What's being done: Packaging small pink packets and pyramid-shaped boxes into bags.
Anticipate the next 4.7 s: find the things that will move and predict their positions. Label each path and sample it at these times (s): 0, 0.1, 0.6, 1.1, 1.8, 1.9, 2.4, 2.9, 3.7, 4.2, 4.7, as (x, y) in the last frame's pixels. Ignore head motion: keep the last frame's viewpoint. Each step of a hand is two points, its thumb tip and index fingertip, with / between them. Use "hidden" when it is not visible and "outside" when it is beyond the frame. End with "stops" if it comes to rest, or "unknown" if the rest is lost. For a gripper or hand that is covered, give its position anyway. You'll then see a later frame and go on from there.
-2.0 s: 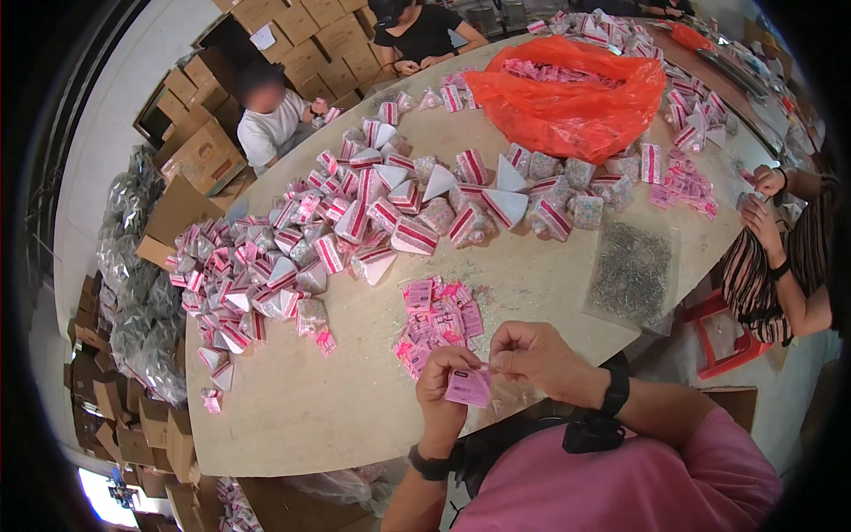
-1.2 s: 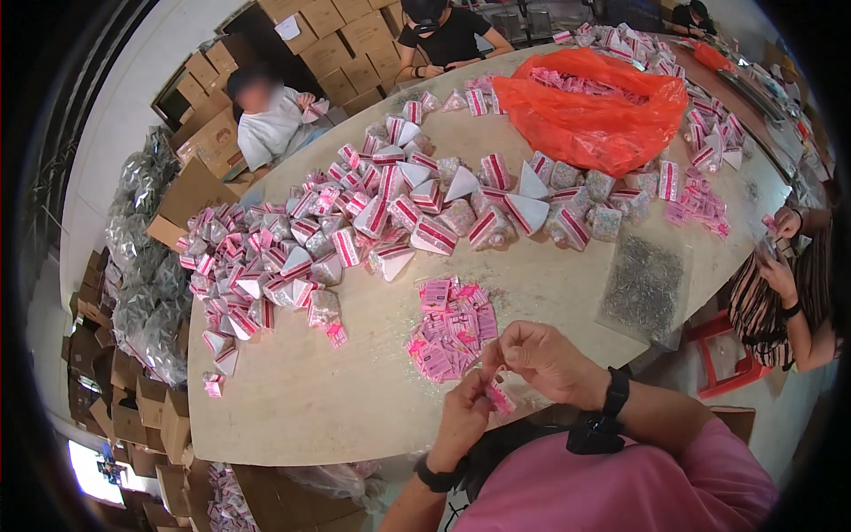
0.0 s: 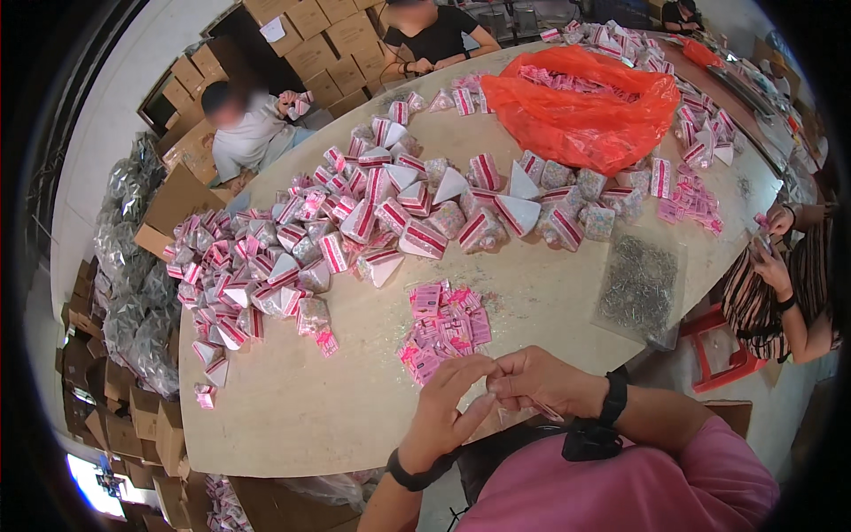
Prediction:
pink-striped glitter wedge box: (380, 266) (380, 266) (380, 266) (380, 266) (380, 266) (380, 266) (388, 282) (395, 325) (409, 353) (403, 348) (252, 392)
left hand: (493, 398)/(491, 367) (488, 400)/(486, 375) (490, 383)/(486, 392) (478, 363)/(477, 370) (375, 284)/(368, 260) (381, 293)/(375, 268) (394, 294)/(371, 275) (417, 340)/(367, 316) (440, 367)/(384, 343) (410, 360)/(348, 344) (404, 264)/(392, 227)
right hand: (488, 385)/(492, 393) (491, 386)/(496, 395) (492, 391)/(491, 378) (504, 384)/(507, 374) (529, 368)/(530, 366) (526, 369)/(528, 367) (519, 375)/(521, 372) (475, 359)/(471, 353) (437, 375)/(437, 373) (452, 369)/(453, 365) (505, 357)/(506, 359)

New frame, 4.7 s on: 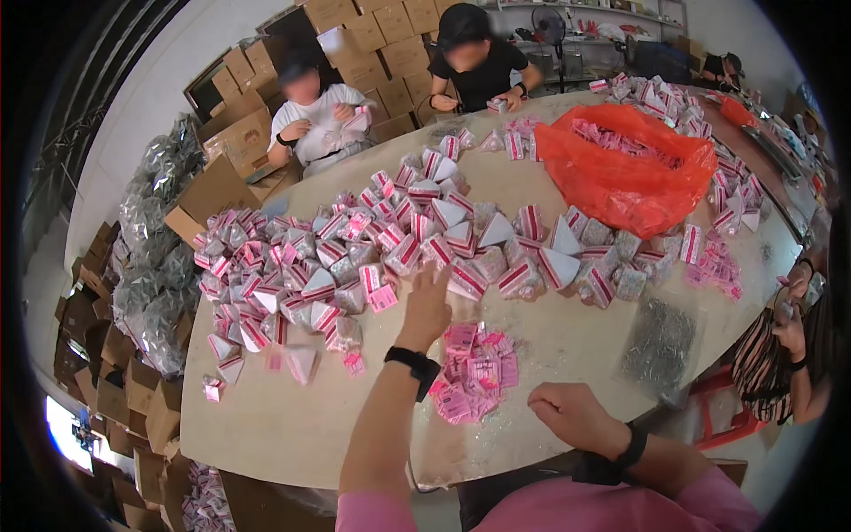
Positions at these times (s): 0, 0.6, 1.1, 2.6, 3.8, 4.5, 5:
pink-striped glitter wedge box: (467, 281) (461, 297) (453, 343) (434, 403) (439, 399) (453, 399) (446, 394)
left hand: (444, 301)/(439, 264) (451, 277)/(440, 268) (428, 346)/(444, 327) (464, 417)/(396, 394) (462, 410)/(407, 393) (458, 406)/(430, 388) (467, 405)/(411, 384)
right hand: (536, 403)/(535, 405) (556, 396)/(554, 397) (523, 387)/(521, 384) (485, 411)/(485, 407) (486, 402)/(487, 401) (488, 399)/(493, 398) (484, 390)/(481, 392)

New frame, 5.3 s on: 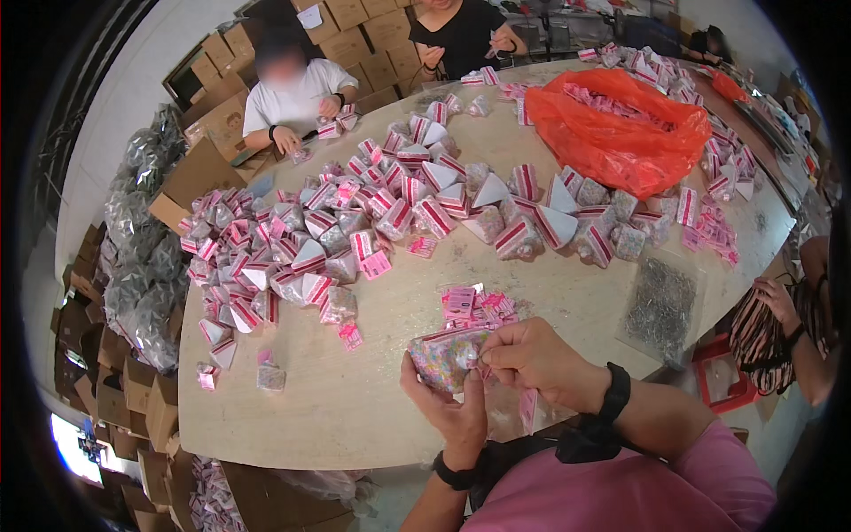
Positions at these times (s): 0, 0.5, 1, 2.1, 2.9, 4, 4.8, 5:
pink tag packet: (528, 407) (523, 404) (514, 400) (543, 399) (506, 384) (319, 387) stops
pink-striped glitter wedge box: (448, 358) (448, 358) (448, 358) (454, 357) (451, 357) (284, 372) stops
left hand: (475, 371)/(408, 353) (469, 373)/(409, 355) (469, 371)/(413, 349) (476, 371)/(413, 354) (457, 367)/(425, 351) (463, 305)/(446, 290) (443, 288)/(425, 277) (438, 288)/(442, 275)
right hand: (487, 358)/(484, 363) (486, 355)/(487, 354) (480, 350)/(479, 348) (486, 352)/(486, 362) (497, 367)/(495, 357) (662, 301)/(664, 297) (670, 301)/(666, 297) (678, 295)/(673, 287)

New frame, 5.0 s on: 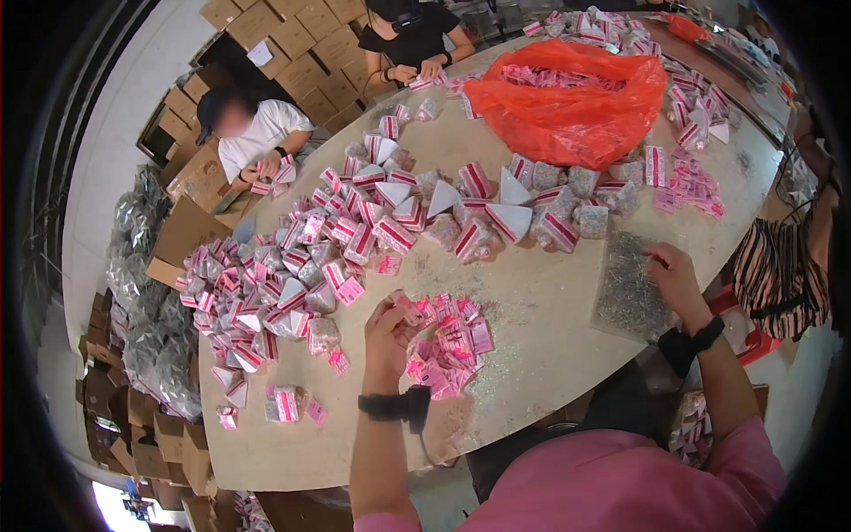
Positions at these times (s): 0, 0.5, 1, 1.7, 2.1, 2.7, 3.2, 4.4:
pink tag packet: (407, 311) (465, 361) (508, 385) (494, 385) (502, 381) (516, 416) hidden hidden
left hand: (397, 308)/(403, 293) (457, 354)/(469, 340) (504, 386)/(499, 350) (494, 385)/(478, 364) (484, 373)/(482, 377) (487, 403)/(499, 364) (489, 381)/(489, 389) (497, 254)/(470, 230)
right hand: (654, 267)/(648, 259) (573, 320)/(566, 319) (524, 334)/(521, 335) (512, 352)/(509, 352) (506, 349)/(495, 354) (499, 388)/(499, 395) (496, 392)/(493, 379) (560, 350)/(559, 351)

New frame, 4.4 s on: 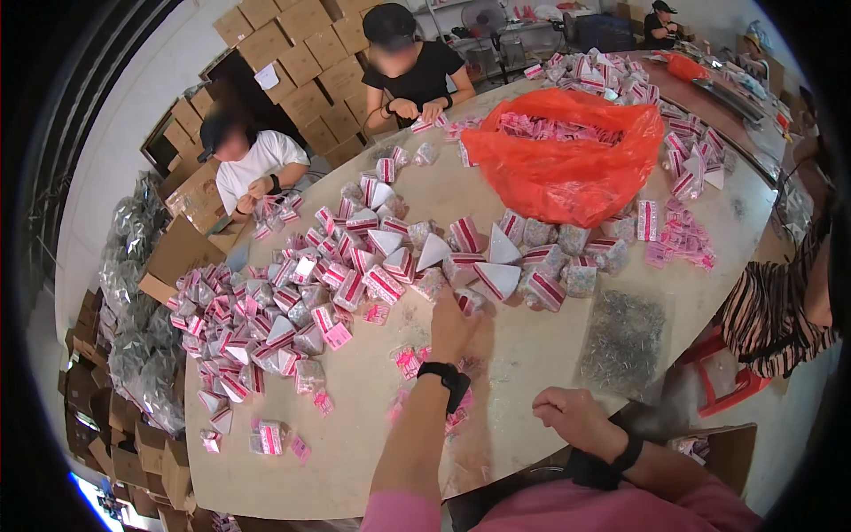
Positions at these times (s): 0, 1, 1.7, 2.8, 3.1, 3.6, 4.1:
pink-striped glitter wedge box: (468, 302) (413, 431) (412, 434) (358, 418) (281, 381) (287, 414) (287, 414)
pink tag packet: hidden hidden hidden hidden hidden (411, 402) (375, 406)
left hand: (484, 310)/(459, 286) (450, 441)/(398, 403) (460, 443)/(385, 417) (351, 424)/(348, 410) (352, 422)/(330, 400) (410, 416)/(408, 409) (382, 396)/(381, 400)
right hand: (540, 409)/(539, 410) (459, 446)/(455, 437) (470, 442)/(462, 437) (518, 413)/(517, 402) (619, 348)/(617, 338) (620, 349)/(623, 345) (629, 335)/(631, 330)

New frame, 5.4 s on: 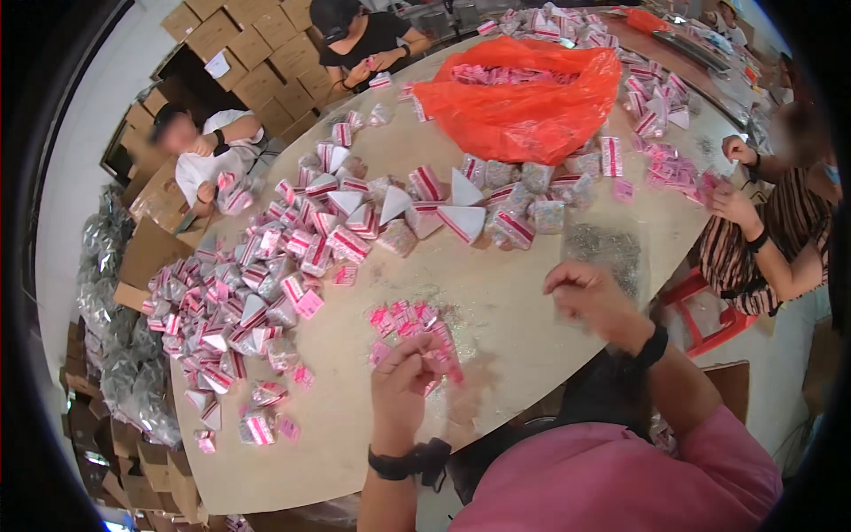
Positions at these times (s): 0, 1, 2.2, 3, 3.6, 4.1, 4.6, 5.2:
pink tag packet: (440, 359) (437, 361) (428, 354) (472, 400) (487, 410) hidden hidden hidden
left hand: (416, 358)/(422, 338) (419, 375)/(419, 349) (424, 357)/(403, 337) (440, 390)/(439, 348) (448, 395)/(442, 387) (441, 377)/(445, 391) (451, 278)/(448, 260) (463, 238)/(454, 213)
right hand: (554, 295)/(549, 290) (443, 338)/(443, 335) (435, 326)/(437, 328) (441, 374)/(441, 379) (449, 386)/(453, 392) (461, 392)/(462, 387) (502, 366)/(499, 359) (536, 353)/(532, 350)

